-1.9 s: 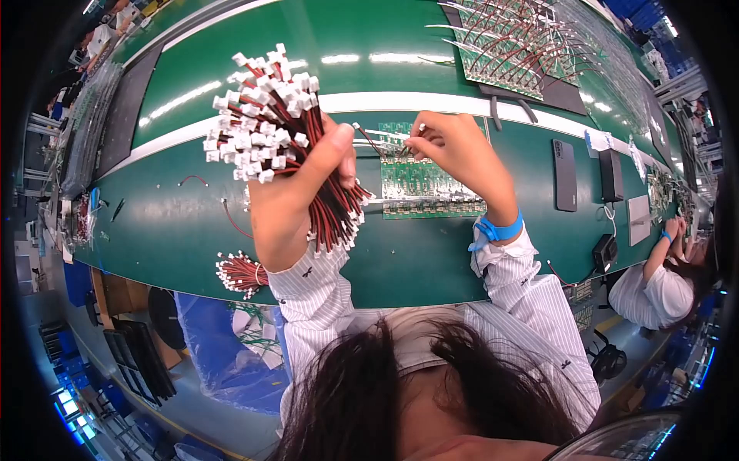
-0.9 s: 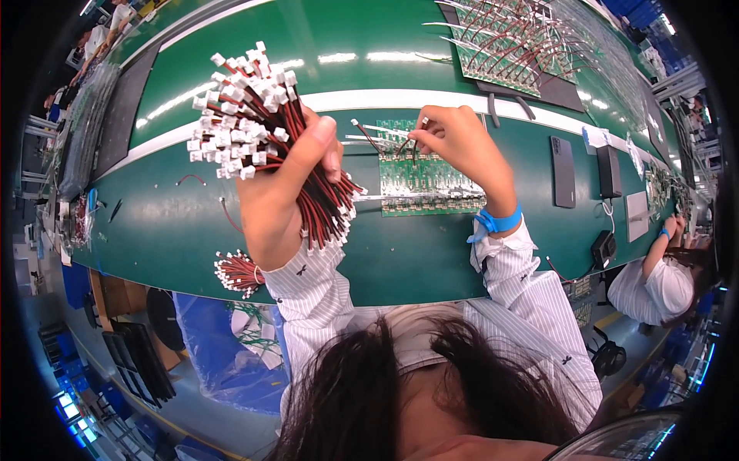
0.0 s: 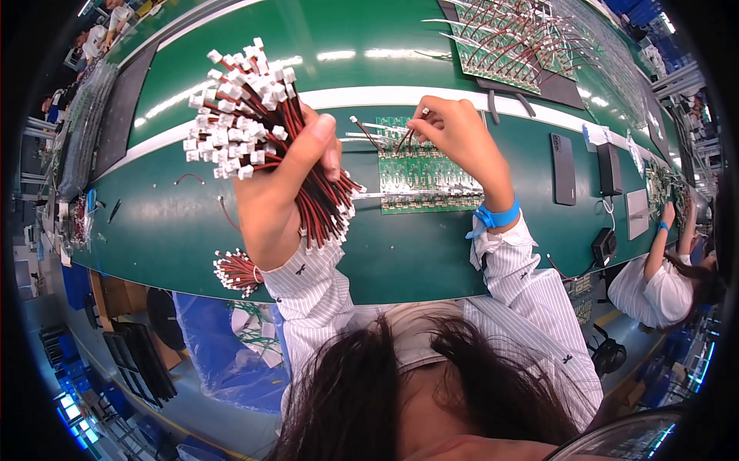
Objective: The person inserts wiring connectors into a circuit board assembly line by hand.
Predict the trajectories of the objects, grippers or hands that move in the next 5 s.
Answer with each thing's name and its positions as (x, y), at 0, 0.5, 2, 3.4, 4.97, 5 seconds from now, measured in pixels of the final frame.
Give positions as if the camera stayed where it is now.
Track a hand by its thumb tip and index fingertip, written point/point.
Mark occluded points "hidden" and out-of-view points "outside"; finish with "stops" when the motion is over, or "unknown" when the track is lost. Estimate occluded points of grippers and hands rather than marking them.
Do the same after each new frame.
bundle of red-black wires with white connectors: (277, 144) (277, 144) (284, 139) (276, 144) (354, 146) (351, 146)
green circuit board panel: (430, 166) (430, 166) (430, 166) (434, 162) (420, 150) (420, 150)
red-black connector wire: (410, 130) (411, 130) (385, 114) stops
left hand: (329, 117)/(313, 121) (327, 119)/(312, 116) (334, 123)/(317, 99) (333, 124)/(317, 107) (398, 130)/(389, 110) (394, 129)/(388, 112)
right hand: (414, 124)/(421, 122) (415, 125)/(423, 123) (442, 148)/(436, 147) (414, 153)/(414, 149) (586, 83)/(561, 67) (582, 81)/(556, 66)

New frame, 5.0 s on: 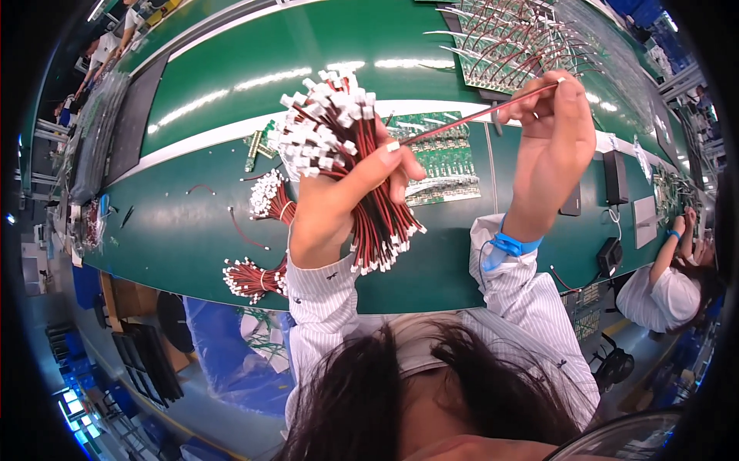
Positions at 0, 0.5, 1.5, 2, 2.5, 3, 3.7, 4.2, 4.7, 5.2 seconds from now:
bundle of red-black wires with white connectors: (349, 165) (335, 161) (259, 165) (244, 174) (247, 166) (280, 175) (447, 149) (442, 138) (429, 146) (410, 131)
red-black connector wire: (479, 114) (468, 115) (415, 136) (428, 129) (416, 136) (411, 136) hidden hidden hidden hidden
red-black connector wire: hidden hidden hidden hidden hidden hidden hidden (499, 129) (494, 161) (526, 116)
left hand: (389, 148)/(385, 131) (359, 135)/(364, 122) (287, 133)/(273, 119) (268, 138)/(256, 125) (271, 136)/(260, 130) (309, 150)/(294, 137) (453, 181)/(441, 138) (449, 180)/(433, 140) (441, 184)/(421, 144) (433, 156)/(415, 108)
right hand: (578, 92)/(551, 78) (565, 85)/(537, 77) (425, 154)/(428, 151) (415, 146)/(414, 143) (416, 149)/(415, 148) (407, 151)/(411, 151) (469, 145)/(460, 121) (526, 124)/(518, 108) (497, 172)/(496, 140) (619, 150)/(590, 118)

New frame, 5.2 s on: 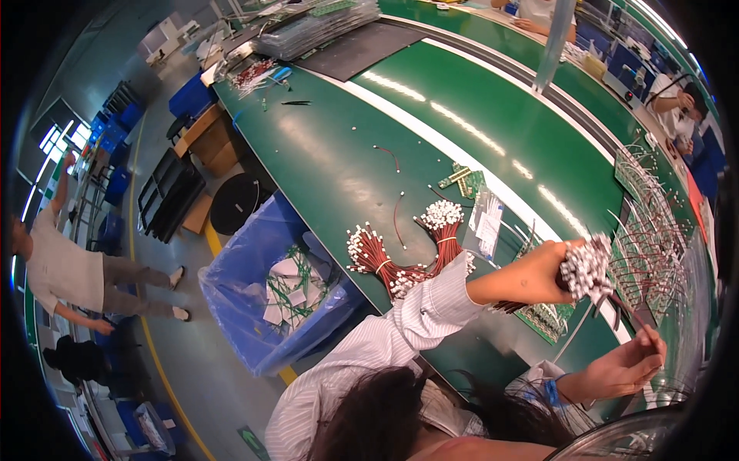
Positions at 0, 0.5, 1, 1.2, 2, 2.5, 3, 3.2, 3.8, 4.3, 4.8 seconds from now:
bundle of red-black wires with white connectors: (581, 272) (552, 241) (535, 220) (521, 211) (511, 214) (511, 208) (510, 210) (512, 209) (517, 207) (521, 215) (533, 219)
red-black connector wire: (629, 313) (614, 285) (599, 264) (591, 258) (570, 253) (556, 243) (569, 287) (567, 285) (565, 277) (557, 284) hidden
left hand: (579, 296)/(593, 262) (585, 260)/(582, 234) (571, 235)/(567, 228) (562, 225)/(560, 221) (544, 220)/(538, 192) (548, 205)/(548, 199) (546, 210)/(539, 188) (546, 211)/(538, 190) (549, 208)/(544, 196) (558, 233)/(550, 236) (564, 239)/(557, 236)
right hand: (657, 365)/(656, 338) (650, 324)/(642, 301) (636, 306)/(633, 292) (626, 296)/(622, 288) (615, 286)/(611, 279) (585, 279)/(588, 274) (555, 287)/(554, 282) (554, 284)/(554, 280) (553, 281)/(555, 278) (552, 284)/(551, 281) (565, 295)/(565, 292)

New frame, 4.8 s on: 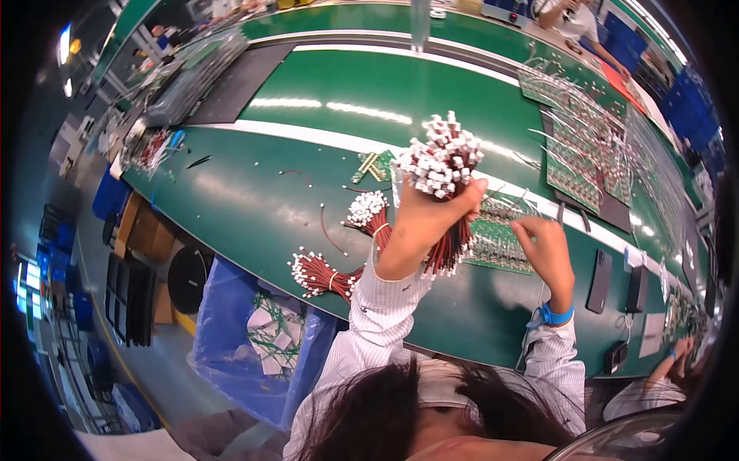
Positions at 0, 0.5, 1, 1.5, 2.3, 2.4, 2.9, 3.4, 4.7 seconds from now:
bundle of red-black wires with white connectors: (442, 179) (521, 228) (524, 238) (515, 247) (465, 194) (465, 192) (468, 199) (458, 194) (443, 190)
red-black connector wire: hidden hidden hidden (553, 236) (572, 201) (572, 198) (566, 192) (558, 180) (499, 213)
left hand: (483, 183)/(475, 183) (519, 245)/(524, 210) (518, 260)/(525, 229) (516, 269)/(531, 234) (501, 197)/(497, 183) (501, 196)/(497, 179) (506, 209)/(503, 186) (501, 200)/(497, 193) (480, 176)/(474, 167)
right hand: (519, 228)/(517, 225) (551, 217)/(546, 200) (551, 237)/(552, 220) (570, 236)/(577, 230) (637, 207)/(624, 197) (636, 204)/(622, 195) (629, 194)/(617, 188) (621, 192)/(610, 184) (521, 228)/(524, 224)

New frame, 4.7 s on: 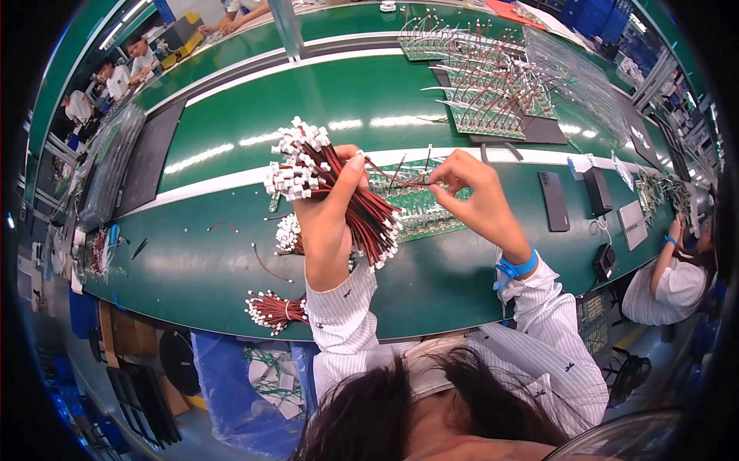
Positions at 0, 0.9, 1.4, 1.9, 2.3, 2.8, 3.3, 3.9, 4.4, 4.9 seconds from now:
bundle of red-black wires with white connectors: (329, 188) (310, 195) (319, 200) (346, 192) (344, 188) (393, 213) (459, 213) (447, 209) (432, 202) (440, 210)
red-black connector wire: (402, 183) (447, 168) hidden hidden hidden hidden hidden hidden hidden hidden
red-black connector wire: hidden hidden hidden hidden hidden hidden (525, 208) (495, 217) (507, 222) (513, 223)
left hand: (359, 159)/(351, 152) (324, 158)/(309, 151) (303, 163)/(308, 168) (339, 139)/(346, 146) (358, 163)/(356, 166) (429, 223)/(420, 192) (475, 238)/(467, 187) (472, 236)/(463, 176) (479, 236)/(466, 207) (477, 246)/(470, 207)
right hand: (437, 187)/(437, 181) (433, 185)/(435, 183) (418, 191)/(419, 188) (416, 185)/(420, 182) (421, 179)/(424, 178) (446, 200)/(444, 178) (576, 195)/(558, 189) (536, 238)/(518, 212) (574, 229)/(544, 218) (579, 209)/(549, 211)

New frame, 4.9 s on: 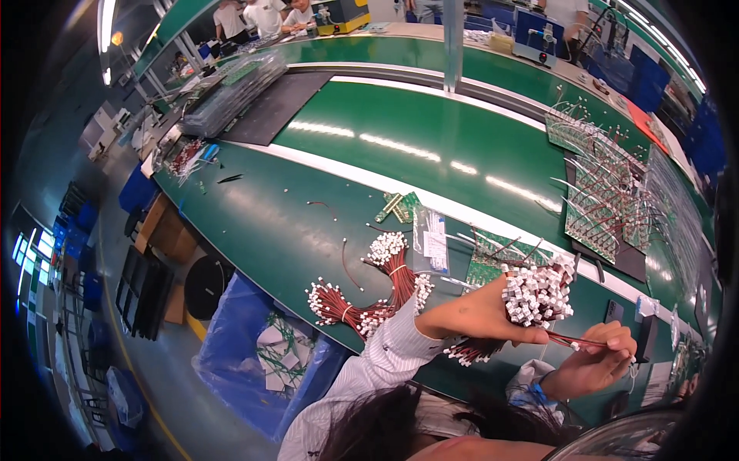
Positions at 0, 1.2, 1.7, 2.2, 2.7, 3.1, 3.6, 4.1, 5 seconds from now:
bundle of red-black wires with white connectors: (531, 302) (486, 278) (487, 294) (485, 273) (481, 278) (488, 273) (476, 280) (500, 287) (485, 260)
red-black connector wire: (577, 340) (570, 320) (546, 317) (590, 354) (614, 343) (598, 317) (577, 306) (588, 318) (579, 271)
left hand: (544, 345)/(554, 310) (515, 299)/(510, 281) (507, 340)/(514, 302) (504, 292)/(491, 255) (493, 285)/(488, 248) (501, 264)/(506, 243) (505, 288)/(503, 270) (517, 327)/(530, 292) (518, 272)/(520, 256)
right hand: (628, 352)/(607, 342) (618, 355)/(601, 335) (575, 380)/(585, 357) (587, 445)/(587, 447) (608, 417)/(597, 405) (592, 331)/(600, 315) (588, 315)/(584, 296) (624, 337)/(617, 307) (610, 285)/(605, 270)

